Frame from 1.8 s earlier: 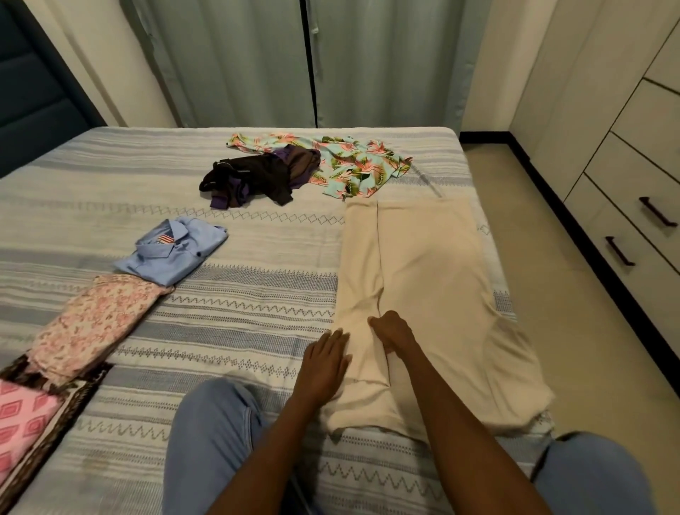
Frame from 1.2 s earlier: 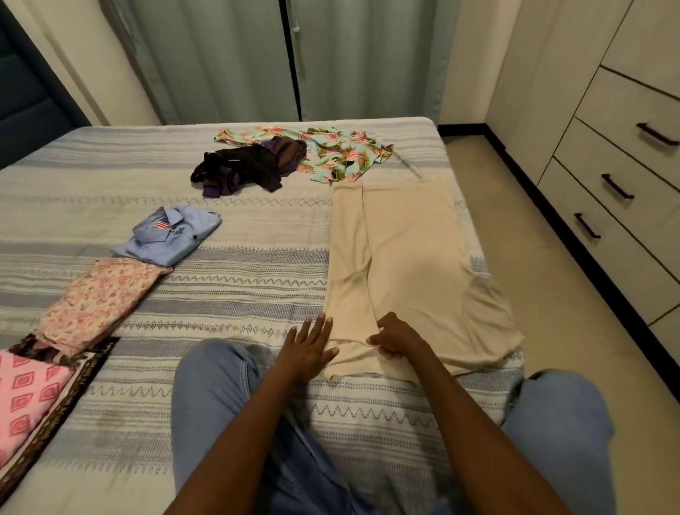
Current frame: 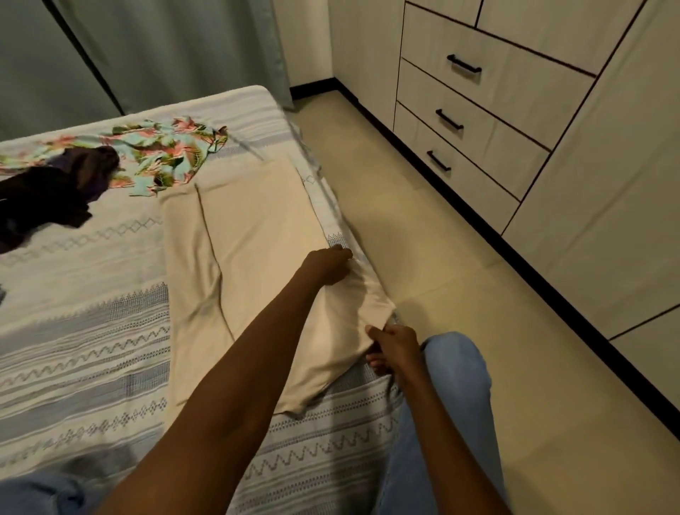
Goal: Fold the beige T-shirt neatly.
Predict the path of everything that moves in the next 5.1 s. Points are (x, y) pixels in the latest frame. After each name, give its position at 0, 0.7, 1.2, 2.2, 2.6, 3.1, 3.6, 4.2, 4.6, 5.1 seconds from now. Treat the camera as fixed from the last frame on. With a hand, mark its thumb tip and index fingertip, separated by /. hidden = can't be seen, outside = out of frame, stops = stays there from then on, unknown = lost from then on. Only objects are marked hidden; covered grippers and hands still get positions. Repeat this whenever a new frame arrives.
beige T-shirt: (260, 276) (225, 302) (225, 295) (224, 290) (226, 288) (229, 286) (230, 282) (239, 263) (246, 257) (243, 249)
left hand: (344, 268)/(346, 257) (251, 269)/(249, 272) (237, 299)/(241, 296) (264, 322)/(251, 288) (252, 314)/(251, 291) (244, 316)/(240, 295) (250, 305)/(252, 294) (246, 204)/(243, 201) (247, 194)/(244, 200) (247, 195)/(242, 202)
right hand: (366, 330)/(370, 344) (258, 378)/(265, 381) (278, 334)/(285, 320) (285, 344)/(283, 332) (286, 326)/(288, 317) (277, 296)/(287, 293) (274, 293)/(270, 292) (277, 188)/(275, 185) (267, 167)/(272, 160) (235, 145)/(239, 147)

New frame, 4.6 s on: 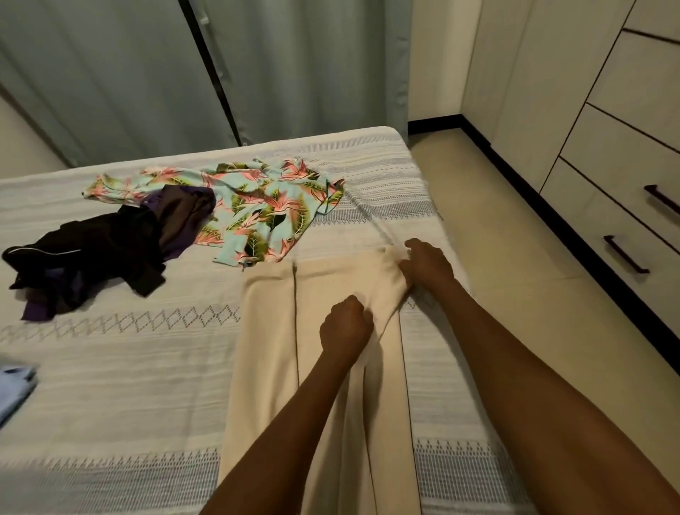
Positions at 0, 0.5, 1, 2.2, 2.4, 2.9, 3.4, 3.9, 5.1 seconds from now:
beige T-shirt: (345, 409) (346, 409) (324, 396) (328, 389) (330, 406) (334, 505) outside outside outside
left hand: (367, 309)/(358, 313) (369, 316)/(357, 321) (333, 315)/(320, 322) (322, 263)/(324, 250) (326, 267)/(319, 265) (364, 416)/(340, 411) (345, 510)/(320, 507) outside outside
right hand: (400, 264)/(405, 249) (364, 231)/(368, 231) (359, 257)/(375, 247) (359, 272)/(365, 261) (364, 292)/(369, 277) (388, 408)/(386, 388) outside outside outside

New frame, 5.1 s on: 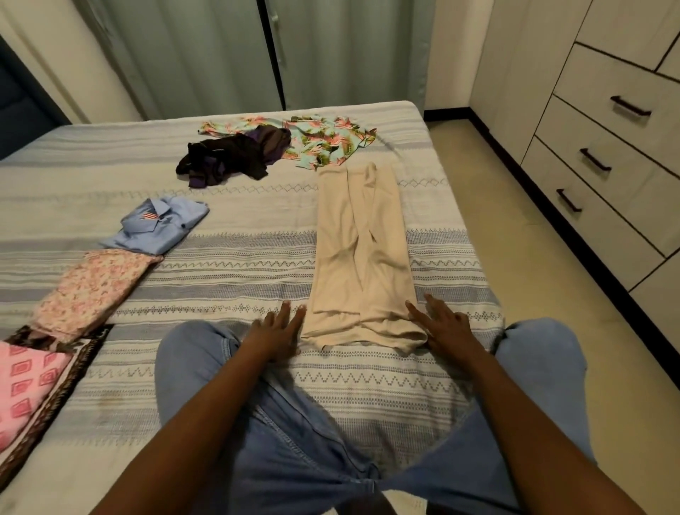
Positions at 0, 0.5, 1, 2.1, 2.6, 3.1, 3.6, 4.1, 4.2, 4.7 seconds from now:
beige T-shirt: (361, 253) (364, 255) (367, 256) (364, 245) (363, 226) (363, 219) (371, 193) (375, 263) (371, 266) (370, 290)
left hand: (301, 346)/(302, 306) (321, 329)/(329, 310) (325, 288)/(322, 296) (317, 179)/(316, 188) (348, 210)/(346, 205) (334, 250)/(333, 240) (317, 168)/(318, 180) (314, 150)/(316, 176) (317, 170)/(321, 194) (318, 267)/(327, 262)
right hand: (418, 335)/(410, 303) (428, 328)/(410, 312) (434, 293)/(420, 285) (396, 181)/(396, 182) (380, 203)/(387, 200) (413, 256)/(404, 239) (430, 162)/(424, 161) (429, 158)/(432, 179) (421, 177)/(424, 193) (419, 258)/(416, 273)

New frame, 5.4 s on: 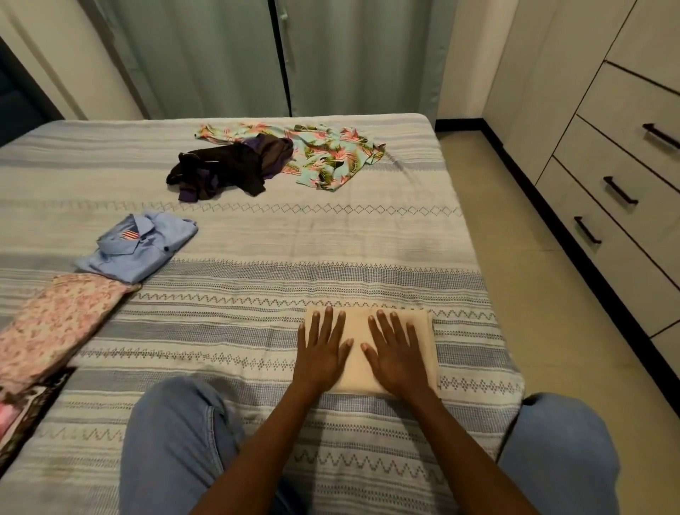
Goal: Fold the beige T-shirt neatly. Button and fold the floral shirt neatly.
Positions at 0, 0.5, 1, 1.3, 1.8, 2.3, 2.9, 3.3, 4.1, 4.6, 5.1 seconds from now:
beige T-shirt: (363, 350) (366, 354) (325, 324) (224, 311) (135, 339) stops
mint floral shirt: (329, 154) (329, 154) (329, 154) (329, 154) (329, 154) (329, 154) (329, 154) (329, 156) (329, 236) (334, 267) (339, 286)
left hand: (348, 338)/(339, 311) (346, 324)/(336, 291) (280, 314)/(278, 297) (150, 324)/(150, 306) (130, 375)/(111, 363) (173, 306)/(171, 308) (294, 225)/(282, 213) (306, 229)/(291, 221) (328, 292)/(308, 275) (373, 382)/(367, 381) (328, 336)/(341, 331)
right hand: (366, 344)/(374, 321) (377, 325)/(380, 297) (334, 304)/(332, 291) (224, 289)/(212, 276) (164, 329)/(149, 312) (223, 291)/(217, 276) (321, 210)/(323, 196) (336, 200)/(331, 197) (360, 352)/(351, 339) (386, 326)/(381, 335) (389, 341)/(388, 350)

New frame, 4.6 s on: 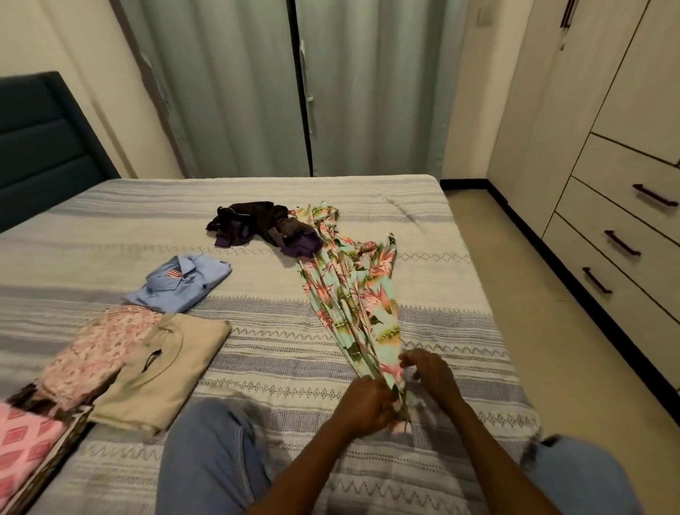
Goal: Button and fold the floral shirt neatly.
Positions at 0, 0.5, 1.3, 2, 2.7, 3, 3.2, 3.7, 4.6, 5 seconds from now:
mint floral shirt: (356, 303) (361, 320) (365, 331) (381, 355) (419, 356) (429, 341) (428, 311) (424, 253) (410, 138) (406, 69)
left hand: (393, 409)/(387, 409) (351, 364)/(363, 359) (386, 383)/(379, 384) (363, 318)/(369, 308) (440, 300)/(430, 305) (439, 257)/(432, 269) (420, 205)/(414, 210) (422, 136)/(395, 127) outside outside
right hand: (405, 356)/(400, 365) (408, 370)/(407, 379) (384, 332)/(384, 325) (401, 322)/(396, 322) (497, 273)/(490, 267) (510, 226)/(504, 219) (506, 176)/(500, 174) (489, 34)/(496, 29) outside outside

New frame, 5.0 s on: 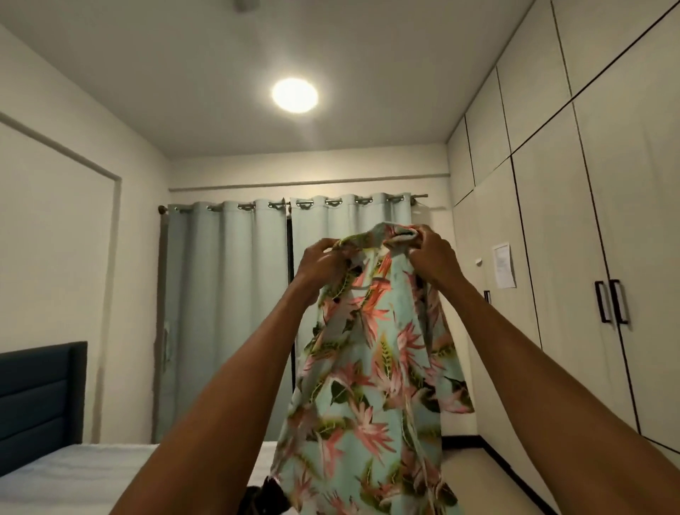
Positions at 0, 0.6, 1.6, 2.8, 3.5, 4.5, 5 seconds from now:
mint floral shirt: (372, 382) (435, 506) outside outside outside outside outside
left hand: (350, 252)/(347, 249) (389, 313)/(387, 320) outside outside outside outside (290, 422)/(284, 417)
right hand: (412, 255)/(408, 230) (440, 322)/(439, 309) outside outside outside outside (402, 382)/(422, 390)

